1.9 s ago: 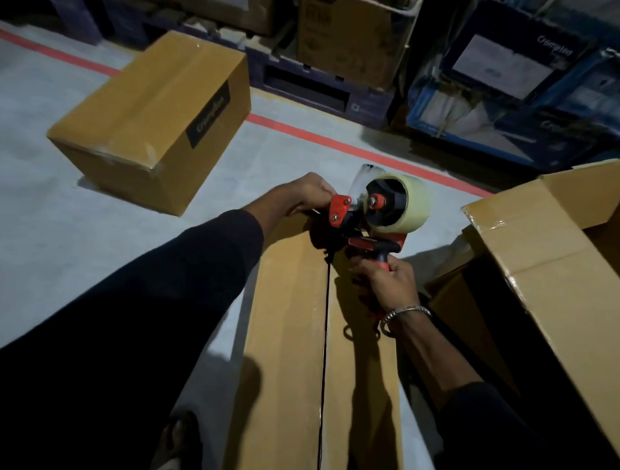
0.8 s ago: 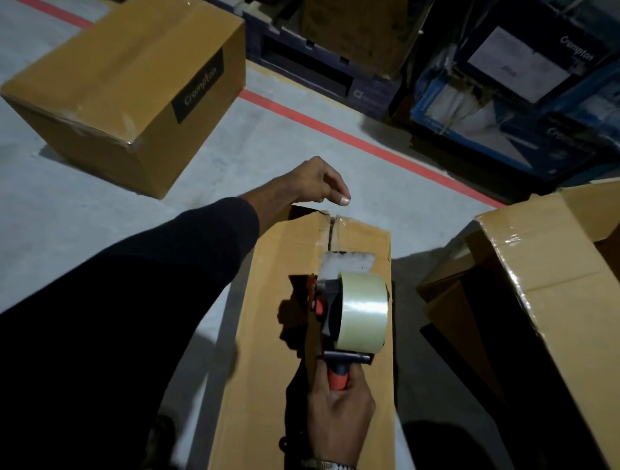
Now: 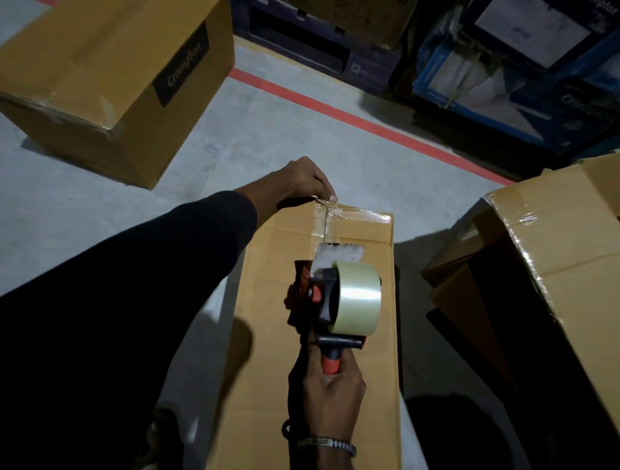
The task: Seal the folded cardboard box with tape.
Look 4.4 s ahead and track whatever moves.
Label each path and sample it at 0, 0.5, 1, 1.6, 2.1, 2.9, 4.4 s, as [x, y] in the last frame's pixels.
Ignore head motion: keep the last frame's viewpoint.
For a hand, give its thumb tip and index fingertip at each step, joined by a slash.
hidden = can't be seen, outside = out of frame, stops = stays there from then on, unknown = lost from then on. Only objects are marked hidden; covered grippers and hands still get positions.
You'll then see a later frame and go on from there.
red and black tape dispenser with clear tape roll: [341, 302] [342, 299] [331, 290] [326, 427] outside outside outside
left hand: [333, 199]/[331, 190] [339, 205]/[334, 205] [338, 206]/[332, 204] [336, 207]/[330, 203] [337, 207]/[330, 202] [329, 341]/[340, 294] [302, 426]/[234, 339]
right hand: [313, 341]/[315, 350] [314, 344]/[319, 348] [311, 344]/[324, 342] outside outside outside outside

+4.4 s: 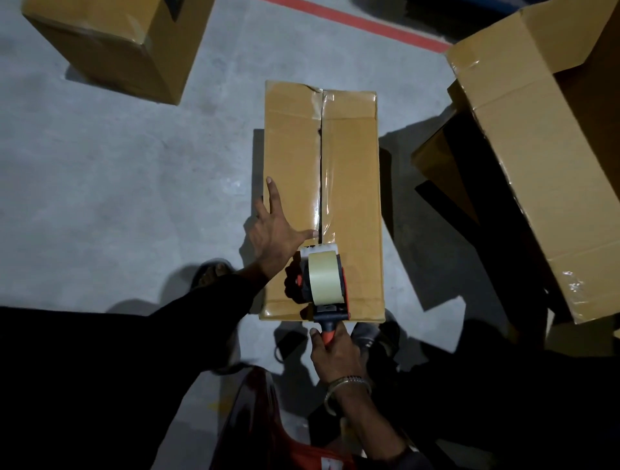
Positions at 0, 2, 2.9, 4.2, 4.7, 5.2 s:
red and black tape dispenser with clear tape roll: [324, 283] [332, 309] [336, 318] [344, 312] [338, 304] [342, 301]
left hand: [317, 234]/[266, 179] [336, 222]/[273, 170] [301, 346]/[291, 255] [327, 268]/[352, 222] [320, 270]/[344, 238] [311, 266]/[347, 245]
right hand: [315, 327]/[325, 323] [322, 363]/[336, 357] [316, 395]/[325, 393] [321, 371]/[326, 365] [331, 356]/[331, 361] [323, 344]/[327, 353]

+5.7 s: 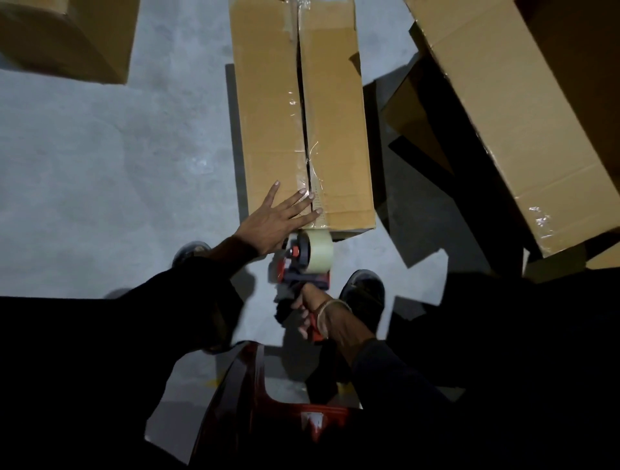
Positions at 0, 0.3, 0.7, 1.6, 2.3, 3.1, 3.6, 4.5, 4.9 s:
red and black tape dispenser with clear tape roll: [308, 262] [315, 264] [391, 257] [349, 200] [295, 213] [271, 126] [265, 136] [261, 214] [233, 221]
long brown cardboard box: [303, 111] [303, 111] [304, 120] [302, 126] [289, 145] [293, 137] stops
left hand: [285, 235]/[319, 207] [296, 239]/[320, 206] [321, 233]/[315, 198] [250, 207]/[226, 195] [239, 172]/[240, 203] [197, 180]/[207, 173] [210, 176]/[224, 181] [158, 181]/[165, 179] [155, 178]/[162, 177]
right hand: [301, 300]/[299, 307] [303, 292]/[306, 301] [361, 279]/[360, 293] [327, 241]/[329, 250] [271, 265]/[275, 267] [256, 205]/[255, 218] [255, 208]/[253, 217] [271, 258]/[280, 263] [258, 258]/[273, 262]

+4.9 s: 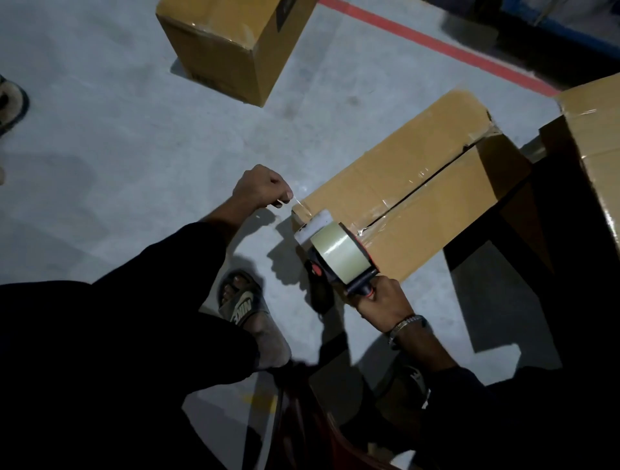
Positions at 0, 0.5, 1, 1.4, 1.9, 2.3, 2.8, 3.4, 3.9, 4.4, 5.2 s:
red and black tape dispenser with clear tape roll: [339, 257] [334, 261] [341, 256] [341, 257] [341, 257] [339, 258] [344, 279] [387, 325] [381, 326] [396, 329] [410, 343]
left hand: [283, 198]/[290, 199] [295, 207]/[287, 192] [282, 216]/[292, 212] [282, 216]/[286, 217] [298, 218]/[293, 213] [293, 227]/[287, 226] [300, 224]/[292, 224] [286, 221]/[296, 218] [363, 248]/[340, 230] [327, 258]/[335, 247] [364, 240]/[316, 247]
right hand: [351, 298]/[366, 307] [352, 298]/[365, 303] [353, 297]/[368, 302] [353, 297]/[366, 301] [354, 297]/[367, 302] [352, 298]/[363, 304] [366, 322]/[374, 327] [408, 368]/[414, 368] [400, 366]/[406, 366] [407, 375]/[415, 384] [433, 397]/[434, 404]

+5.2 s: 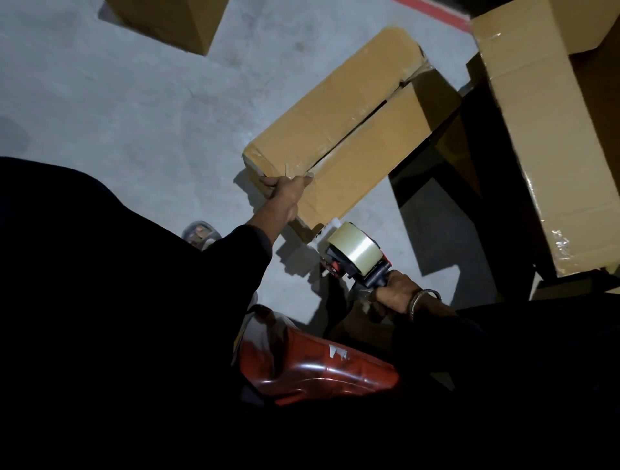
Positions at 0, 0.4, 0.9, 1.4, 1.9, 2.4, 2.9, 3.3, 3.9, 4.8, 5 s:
red and black tape dispenser with clear tape roll: [355, 255] [336, 248] [331, 248] [331, 251] [348, 257] [402, 182] [357, 159] [364, 154] [331, 176] [279, 158] [366, 154]
long brown cardboard box: [351, 132] [351, 132] [351, 132] [351, 132] [351, 132] [351, 132] [351, 132] [351, 132] [356, 133] [316, 160] [318, 161]
left hand: [311, 172]/[269, 186] [314, 201]/[295, 200] [313, 203]/[285, 207] [309, 196]/[275, 197] [309, 198]/[257, 188] [327, 230]/[317, 224] [320, 239]/[319, 231] [330, 241]/[319, 240] [309, 211]/[291, 209] [195, 181]/[185, 163] [256, 152]/[255, 165]
right hand: [375, 295]/[375, 299] [349, 288]/[348, 297] [339, 295]/[334, 303] [329, 295]/[326, 302] [341, 293]/[336, 298] [382, 219]/[376, 232] [360, 196]/[364, 200] [361, 196]/[370, 202] [344, 207]/[366, 172] [267, 203]/[271, 202] [332, 200]/[338, 206]

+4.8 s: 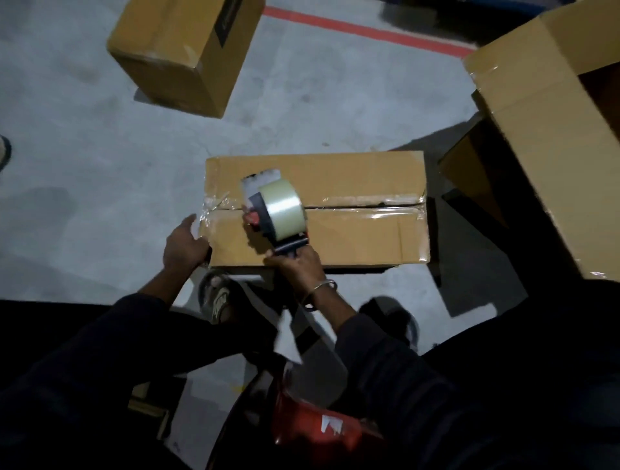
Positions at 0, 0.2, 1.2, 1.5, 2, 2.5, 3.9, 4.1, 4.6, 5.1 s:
red and black tape dispenser with clear tape roll: [277, 213] [361, 203] [469, 216] [433, 230] [433, 235] [448, 213] [407, 209] [411, 210] [412, 191] [409, 231]
long brown cardboard box: [316, 209] [313, 214] [312, 212] [284, 217] [277, 222] stops
left hand: [204, 238]/[196, 221] [256, 208]/[257, 219] [341, 268]/[345, 216] [332, 288]/[321, 224] [393, 212]/[379, 236] [389, 188]/[394, 195] [394, 170]/[400, 162] [395, 172]/[399, 167] [383, 182]/[381, 183] [395, 178]/[398, 184]
right hand: [266, 259]/[272, 255] [332, 251]/[336, 258] [412, 231]/[405, 232] [377, 260]/[370, 262] [383, 263]/[381, 273] [400, 240]/[394, 243] [386, 239]/[390, 253] [382, 235]/[385, 251] [393, 226]/[396, 243] [394, 275]/[397, 284]

